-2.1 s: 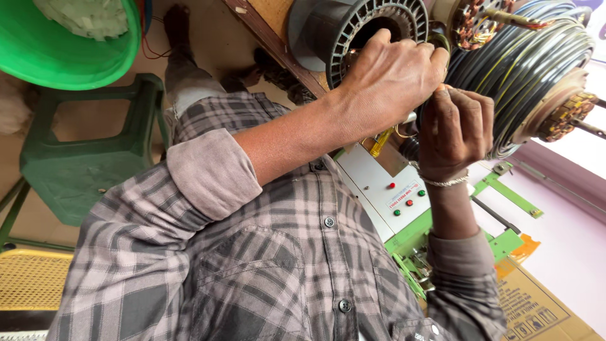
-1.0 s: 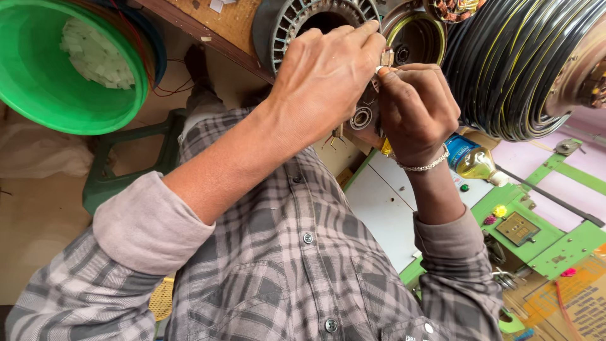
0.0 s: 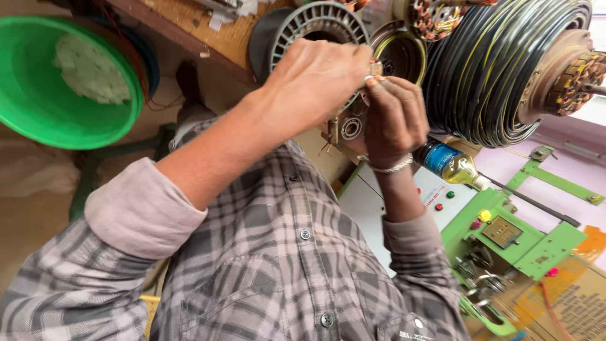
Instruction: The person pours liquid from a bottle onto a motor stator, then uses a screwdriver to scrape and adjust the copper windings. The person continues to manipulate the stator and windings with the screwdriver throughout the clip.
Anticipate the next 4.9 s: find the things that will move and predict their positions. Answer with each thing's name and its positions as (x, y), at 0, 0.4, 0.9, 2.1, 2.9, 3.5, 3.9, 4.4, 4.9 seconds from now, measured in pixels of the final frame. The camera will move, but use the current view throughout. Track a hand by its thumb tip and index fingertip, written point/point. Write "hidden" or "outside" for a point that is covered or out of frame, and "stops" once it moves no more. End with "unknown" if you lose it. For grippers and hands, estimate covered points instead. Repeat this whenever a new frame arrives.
motor stator with copper windings and shaft: (373, 68) (366, 89) (340, 98) (333, 79) (382, 81) (382, 81) (382, 81) (364, 91) (353, 89)
green-handled screwdriver: hidden hidden hidden hidden hidden hidden hidden (433, 138) (399, 145)
left hand: (349, 75)/(354, 60) (354, 108)/(368, 77) (336, 115)/(341, 91) (336, 109)/(330, 91) (267, 135)/(227, 93) (231, 149)/(230, 57) (304, 128)/(301, 89) (339, 122)/(361, 89) (338, 120)/(360, 92)
right hand: (373, 82)/(374, 82) (362, 109)/(392, 78) (341, 114)/(354, 90) (332, 109)/(347, 81) (364, 99)/(365, 91) (362, 7)/outside (402, 26)/(407, 11) (420, 134)/(504, 137) (383, 136)/(421, 137)

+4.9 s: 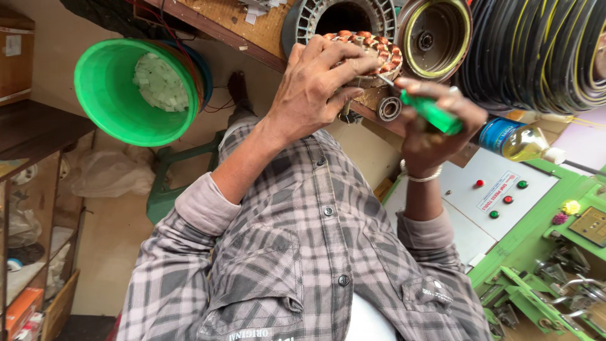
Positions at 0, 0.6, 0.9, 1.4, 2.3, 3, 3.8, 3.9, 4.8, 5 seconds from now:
motor stator with copper windings and shaft: (369, 57) (365, 56) (366, 54) (377, 45) (373, 36) (379, 36) (378, 33) (375, 37) (367, 38) (375, 37)
green-handled screwdriver: (424, 108) (421, 96) (424, 86) (463, 100) (455, 53) (485, 42) (466, 53) (459, 66) (503, 56) (476, 58)
left hand: (360, 93)/(377, 59) (361, 91)/(373, 62) (362, 88)/(374, 57) (370, 59)/(383, 26) (372, 52)/(389, 13) (372, 51)/(390, 13) (372, 57)/(387, 12) (372, 55)/(388, 16) (371, 57)/(382, 13) (375, 58)/(390, 12)
right hand: (407, 101)/(448, 95) (402, 86)/(435, 83) (406, 84)/(432, 73) (462, 101)/(470, 81) (438, 59)/(444, 34) (447, 49)/(453, 22) (421, 64)/(423, 46) (413, 71)/(416, 56) (463, 67)/(454, 53) (465, 55)/(450, 46)

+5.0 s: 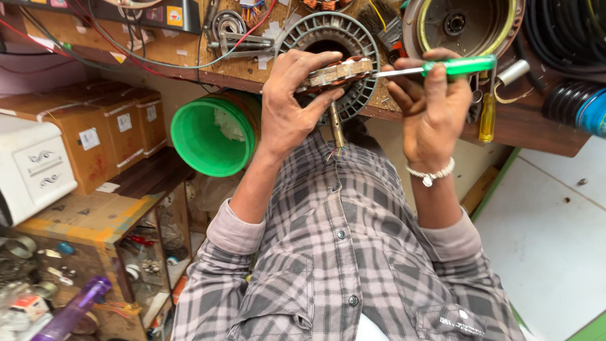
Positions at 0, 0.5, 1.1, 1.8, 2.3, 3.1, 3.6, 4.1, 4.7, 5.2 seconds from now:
motor stator with copper windings and shaft: (338, 73) (349, 84) (348, 84) (330, 89) (330, 89) (342, 63) (322, 69) (357, 56) (345, 54) (337, 159)
green-handled screwdriver: (443, 68) (448, 84) (425, 128) (370, 40) hidden hidden hidden hidden hidden hidden
left hand: (340, 94)/(334, 54) (368, 97)/(367, 61) (364, 98)/(369, 64) (291, 134)/(292, 127) (290, 137)/(291, 133) (275, 132)/(281, 129) (274, 114)/(278, 111) (359, 39)/(338, 8) (262, 71)/(280, 49) (313, 151)/(316, 126)
right hand: (442, 62)/(430, 52) (432, 84)/(425, 69) (411, 119)/(409, 105) (442, 86)/(436, 80) (384, 127)/(379, 120) (374, 102)/(378, 113) (367, 57)/(381, 40) (382, 43)/(394, 25) (379, 32)/(385, 19) (406, 66)/(393, 52)

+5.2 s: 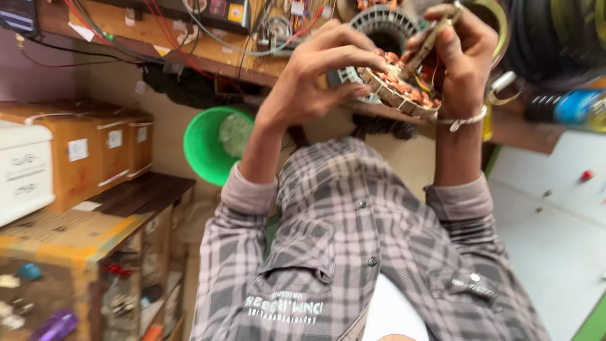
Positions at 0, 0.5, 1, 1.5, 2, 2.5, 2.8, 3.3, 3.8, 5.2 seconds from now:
motor stator with copper windings and shaft: (400, 83) (403, 131) (424, 112) (416, 45) (409, 36) (417, 27) (410, 41) (411, 42) (407, 44) (399, 43)
green-handled screwdriver: hidden hidden hidden hidden hidden (438, 57) (507, 95) (446, 112) (442, 110) (462, 96)
left hand: (367, 94)/(375, 66) (374, 139)/(389, 127) (404, 101)/(412, 79) (404, 101)/(376, 42) (413, 84)/(374, 1) (419, 66)/outside (411, 77)/(390, 22) (414, 87)/(388, 38) (413, 84)/(385, 39) (409, 86)/(383, 43)
right hand: (445, 28)/(429, 25) (402, 72)/(390, 72) (441, 61)/(424, 57) (457, 6)/(440, 12) (462, 23)/(450, 27) (433, 65)/(438, 53) (482, 99)/(504, 87) (422, 111)/(453, 107) (419, 102)/(441, 98) (434, 96)/(456, 91)

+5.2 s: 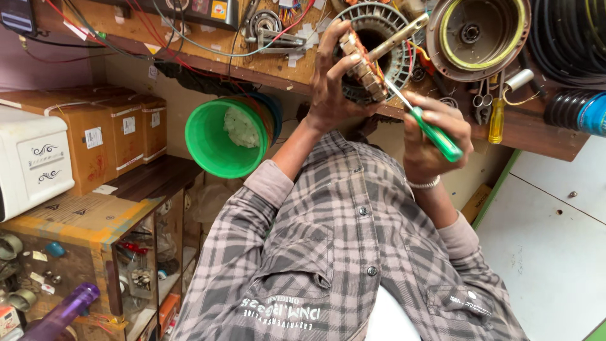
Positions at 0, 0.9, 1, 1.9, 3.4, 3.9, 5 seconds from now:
motor stator with copper windings and shaft: (365, 64) (361, 66) (365, 67) (370, 56) (379, 49) (381, 47) (373, 54)
green-handled screwdriver: (428, 128) (397, 105) (422, 74) (474, 83) outside outside (468, 62)
left hand: (388, 99)/(352, 59) (387, 103)/(357, 59) (388, 101)/(358, 58) (395, 93)/(351, 40) (406, 85)/(348, 10) (406, 79)/(349, 7) (401, 96)/(351, 15)
right hand: (404, 120)/(428, 115) (375, 86)/(390, 79) (389, 67)/(406, 56) (469, 82)/(471, 80) (440, 7)/outside (443, 6)/outside (456, 74)/(460, 74)

